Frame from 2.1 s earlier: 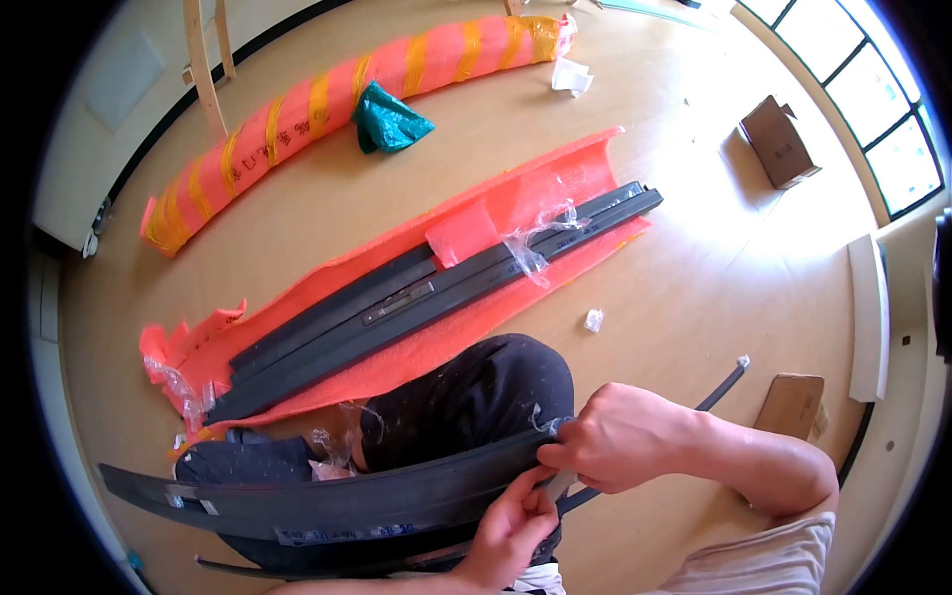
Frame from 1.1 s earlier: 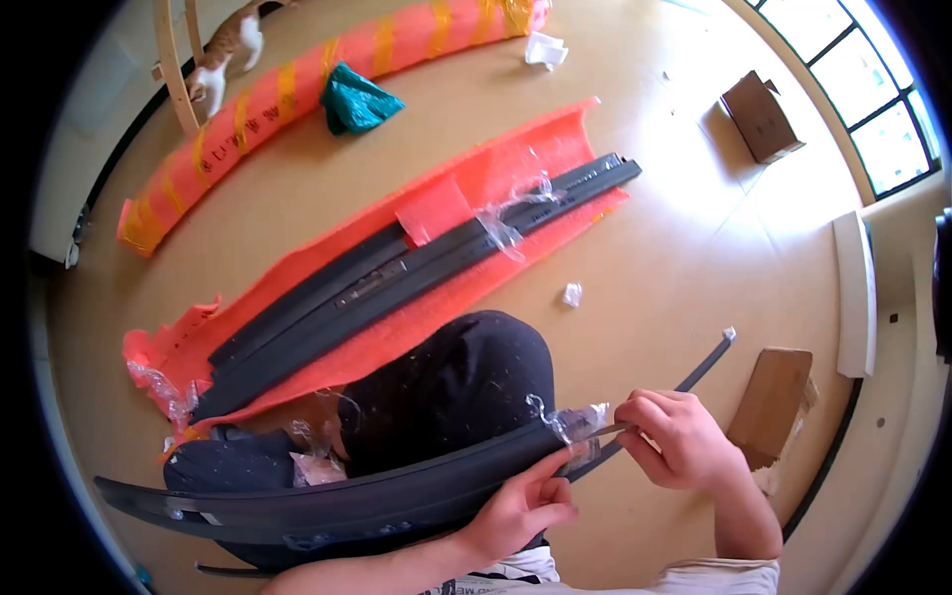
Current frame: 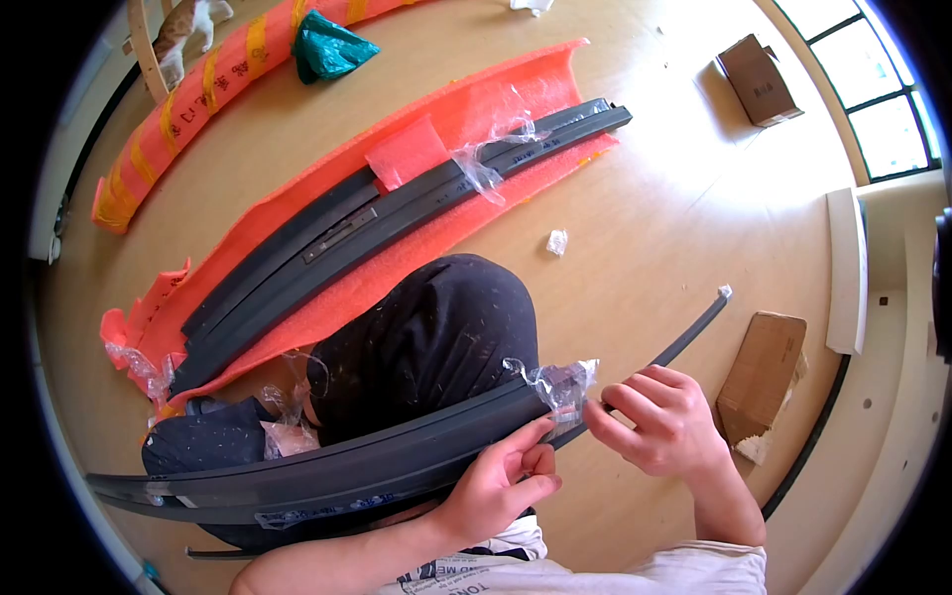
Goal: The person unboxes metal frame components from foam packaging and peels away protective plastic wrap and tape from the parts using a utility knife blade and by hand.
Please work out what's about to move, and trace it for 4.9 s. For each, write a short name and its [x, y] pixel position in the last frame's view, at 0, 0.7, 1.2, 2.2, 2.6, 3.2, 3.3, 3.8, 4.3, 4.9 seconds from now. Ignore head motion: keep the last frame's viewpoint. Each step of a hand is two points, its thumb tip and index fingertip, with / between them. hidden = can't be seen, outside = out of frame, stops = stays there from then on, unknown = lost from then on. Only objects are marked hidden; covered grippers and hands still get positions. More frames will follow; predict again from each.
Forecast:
wide curved dark metal frame piece: [335, 476] [335, 474] [335, 473] [346, 476] [342, 479] [351, 474] [350, 473] [345, 479] [323, 486] [309, 503]
utility knife blade: [607, 408] [616, 408] [613, 405] [620, 396] [584, 422] [565, 414] [580, 396] [592, 316] [562, 299] [562, 299]
left hand: [559, 484]/[565, 420] [560, 486]/[561, 414] [556, 485]/[562, 415] [569, 460]/[567, 415] [540, 433]/[525, 438] [543, 446]/[530, 452] [545, 449]/[532, 455] [553, 456]/[544, 445] [471, 465]/[480, 396] [459, 488]/[464, 426]
right hand: [607, 419]/[602, 408] [613, 412]/[607, 403] [612, 412]/[605, 402] [618, 404]/[619, 402] [586, 424]/[586, 418] [597, 415]/[594, 407] [609, 404]/[606, 396] [612, 331]/[609, 327] [558, 335]/[560, 311] [561, 371]/[565, 385]

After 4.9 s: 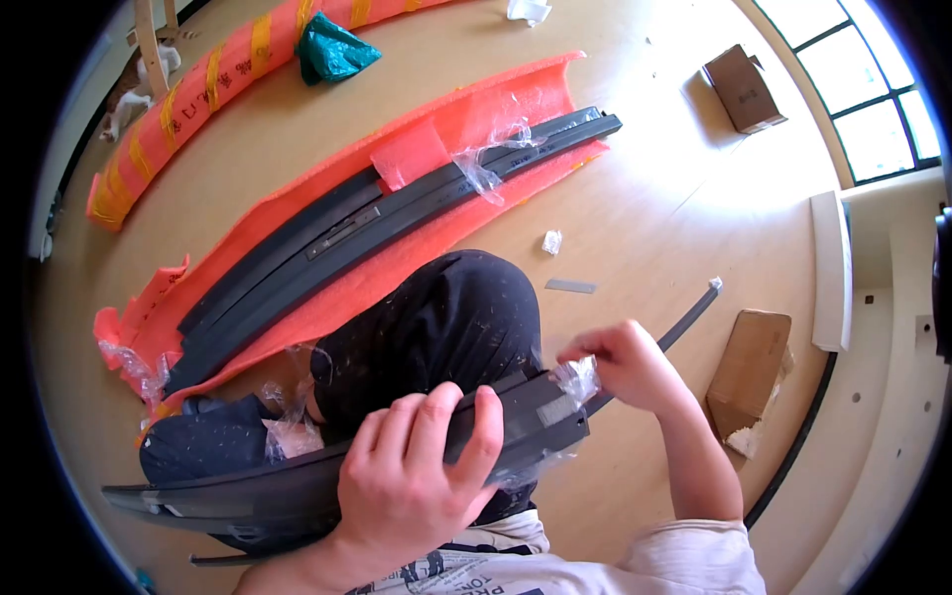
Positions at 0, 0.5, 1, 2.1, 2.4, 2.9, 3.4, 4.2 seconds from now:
wide curved dark metal frame piece: [330, 488] [341, 473] [343, 461] [369, 452] [358, 439] [299, 430] [265, 424] [287, 471]
utility knife blade: [571, 286] [571, 286] [571, 286] [571, 286] hidden hidden hidden [516, 320]
crumpled clear plastic wrap: [576, 379] [607, 241] stops
left hand: [477, 468]/[489, 398] [479, 451]/[487, 378] [354, 499]/[293, 440] [307, 519]/[284, 454] [299, 510]/[273, 439] [280, 488]/[254, 412] [270, 475]/[240, 393] [362, 475]/[361, 409]
right hand: [566, 355]/[569, 370] [643, 321]/[653, 275] [534, 362]/[537, 344] [590, 303]/[596, 283] [575, 283]/[575, 282] [578, 268]/[579, 265] [585, 279]/[584, 272] [460, 363]/[491, 348]

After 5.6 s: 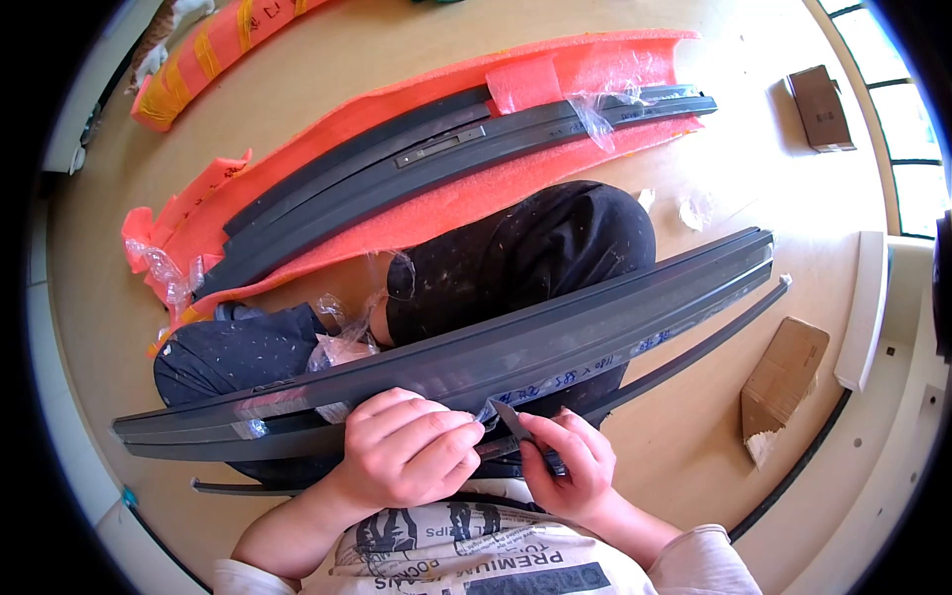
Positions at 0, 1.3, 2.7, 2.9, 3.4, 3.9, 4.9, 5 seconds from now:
wide curved dark metal frame piece: [446, 372] [445, 372] [478, 362] stops
utility knife blade: [513, 422] [520, 404] [503, 412] [502, 412] [495, 408] [494, 406] [606, 366] [562, 360]
strip of clear tape: [486, 412] [488, 415] [485, 472] [487, 473] [494, 457] [541, 348] [83, 397] [101, 451]
left hand: [461, 434]/[470, 429] [457, 449]/[464, 445] [463, 456]/[476, 446] [470, 452]/[480, 442] [475, 438]/[481, 432] [523, 353]/[533, 348] [94, 408]/[95, 404] [117, 462]/[110, 456]
right hand: [527, 438]/[527, 411] [522, 424]/[533, 398] [514, 429]/[516, 402] [516, 428]/[518, 398] [513, 437]/[505, 400] [514, 435]/[503, 399] [589, 399]/[591, 372] [559, 382]/[564, 364]

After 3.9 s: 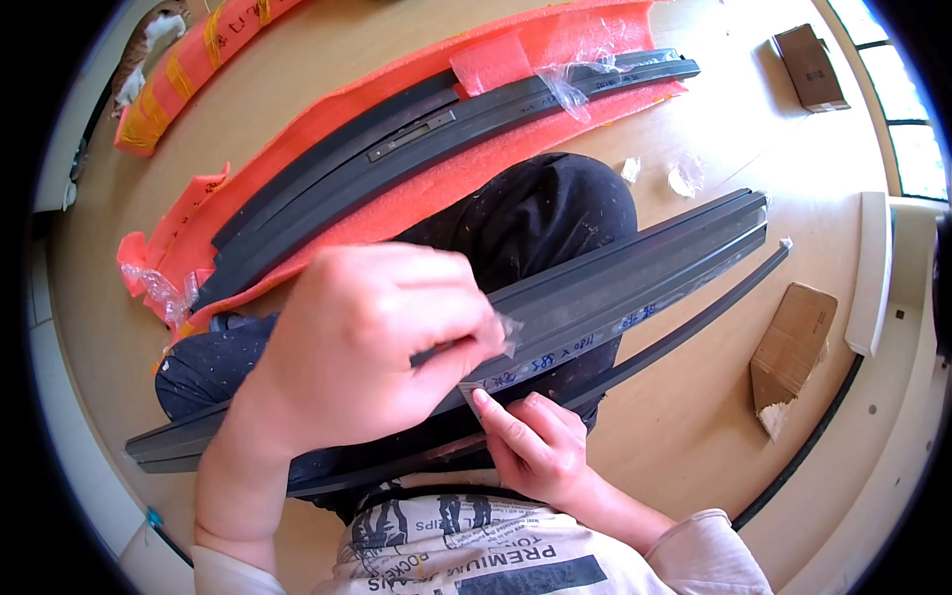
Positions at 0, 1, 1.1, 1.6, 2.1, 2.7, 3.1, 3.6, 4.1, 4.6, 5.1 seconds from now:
wide curved dark metal frame piece: [513, 335] [513, 335] [513, 335] [249, 428] [296, 424] [278, 363] [177, 438] [159, 463] [168, 456] stops
utility knife blade: [473, 396] [577, 344] [527, 342] [313, 321] [340, 294] [224, 330] [169, 350] [133, 416] [143, 435] [155, 432] [151, 439]
strip of clear tape: [506, 333] [109, 414] [127, 470] hidden hidden hidden hidden [200, 478] stops
left hand: [477, 340]/[484, 335] [103, 430]/[104, 426] [131, 480]/[124, 475] [135, 464]/[142, 446] [138, 455]/[144, 441] [131, 421]/[137, 405] [146, 421]/[156, 410] [150, 436]/[153, 421] [179, 442]/[167, 417] [155, 449]/[152, 431] [151, 449]/[142, 444]
right hand: [498, 425]/[477, 389] [553, 387]/[558, 356] [511, 370]/[521, 350] [348, 365]/[295, 304] [354, 338]/[335, 269] [579, 159]/[555, 115] [170, 330]/[148, 329] [137, 423]/[137, 423] [155, 441]/[134, 431] [162, 431]/[143, 432] [160, 440]/[140, 444]

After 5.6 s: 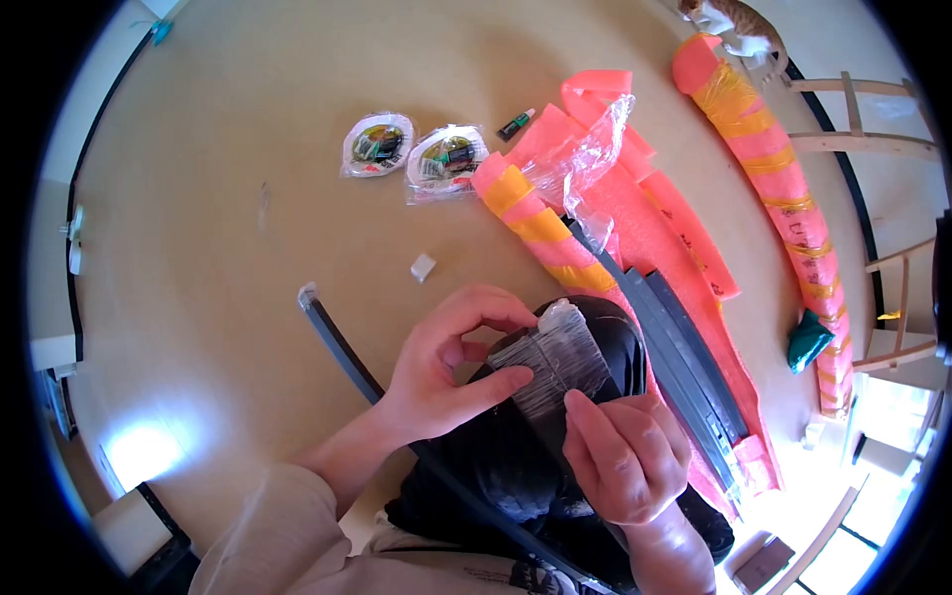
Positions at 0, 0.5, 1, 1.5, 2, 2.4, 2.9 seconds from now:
wide curved dark metal frame piece: [573, 439] [571, 425] [599, 428] [602, 446] [595, 441] [592, 452] [582, 456]
utility knife blade: [555, 373] [562, 400] [576, 423] [604, 448] [601, 413] [588, 398] [569, 386]
left hand: [527, 381]/[530, 322] [524, 375]/[533, 333] [525, 376]/[538, 337] [530, 373]/[537, 346] [538, 360]/[537, 349] [529, 388]/[535, 370] [527, 383]/[528, 371]
right hand: [578, 421]/[579, 399] [568, 441]/[575, 419] [573, 460]/[584, 451] [613, 466]/[627, 468] [610, 439]/[626, 432] [605, 425]/[618, 409] [595, 428]/[598, 404]

